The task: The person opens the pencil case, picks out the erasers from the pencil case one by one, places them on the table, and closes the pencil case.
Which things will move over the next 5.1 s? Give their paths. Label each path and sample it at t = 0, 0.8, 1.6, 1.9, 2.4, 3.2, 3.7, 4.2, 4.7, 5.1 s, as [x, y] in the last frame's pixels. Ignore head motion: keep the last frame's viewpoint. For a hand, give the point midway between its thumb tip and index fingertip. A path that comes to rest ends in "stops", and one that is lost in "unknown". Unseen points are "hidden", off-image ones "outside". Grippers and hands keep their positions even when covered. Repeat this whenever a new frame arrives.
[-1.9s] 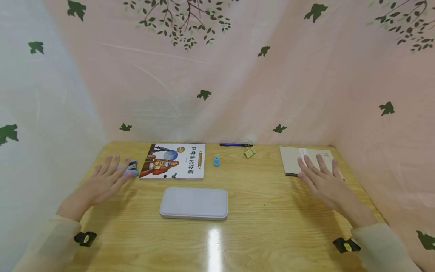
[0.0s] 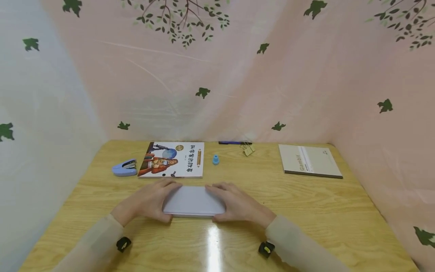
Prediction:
left hand: [179, 200] [178, 199] [172, 192] [171, 191] [172, 190] stops
right hand: [210, 202] [210, 201] [217, 177] [221, 170] [224, 167] [227, 179] [220, 195] stops

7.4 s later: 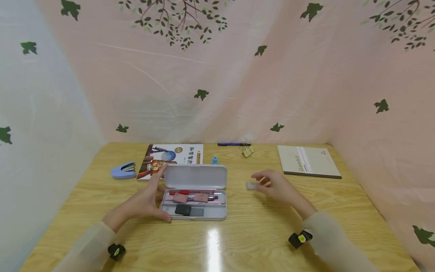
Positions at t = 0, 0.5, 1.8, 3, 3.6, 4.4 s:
pink eraser: [201, 197] [201, 197] [200, 197] [223, 195] [273, 186] [276, 187]
right hand: [254, 182] [216, 191] [202, 197] [228, 194] [275, 186] [278, 186]

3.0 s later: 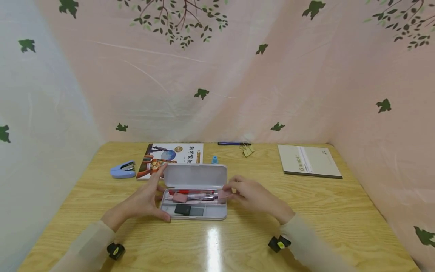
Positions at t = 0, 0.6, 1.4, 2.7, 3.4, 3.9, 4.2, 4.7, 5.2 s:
pink eraser: [224, 195] [274, 186] [276, 187] stops
right hand: [228, 194] [275, 186] [278, 186] [217, 188] [182, 196] [179, 199] [180, 197] [182, 192] [181, 199]

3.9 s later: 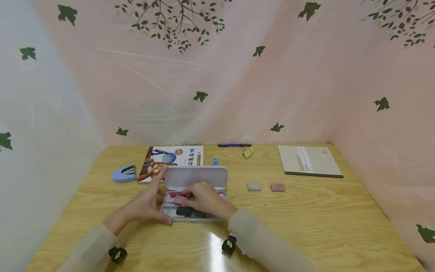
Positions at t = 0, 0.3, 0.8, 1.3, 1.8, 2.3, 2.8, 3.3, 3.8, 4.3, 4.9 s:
pink eraser: [180, 199] [180, 200] [183, 199] [183, 201] [213, 197] [268, 194] [294, 187] stops
right hand: [181, 201] [181, 200] [184, 194] [183, 201] [216, 195] [272, 191] [298, 185] [298, 184] [298, 184] [293, 184] [243, 191]

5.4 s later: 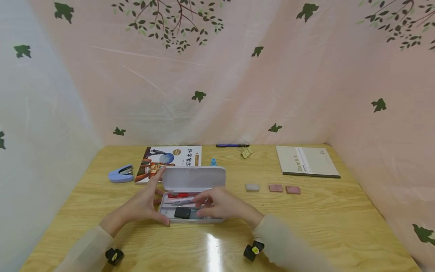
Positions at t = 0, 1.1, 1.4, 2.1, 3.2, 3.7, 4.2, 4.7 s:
black eraser: [182, 213] [181, 213] [180, 214] [190, 215] [253, 208] stops
right hand: [196, 208] [184, 215] [183, 215] [196, 214] [257, 204] [257, 201] [220, 208] [194, 213]

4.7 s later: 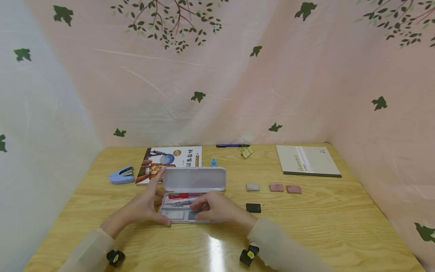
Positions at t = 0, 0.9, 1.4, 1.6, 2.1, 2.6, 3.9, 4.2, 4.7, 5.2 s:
gray eraser: [194, 215] [195, 215] [194, 216] [194, 216] [195, 215] [215, 216] [278, 207] stops
right hand: [194, 214] [197, 213] [196, 216] [195, 216] [196, 214] [218, 213] [280, 200] [276, 191] [221, 194] [179, 213]

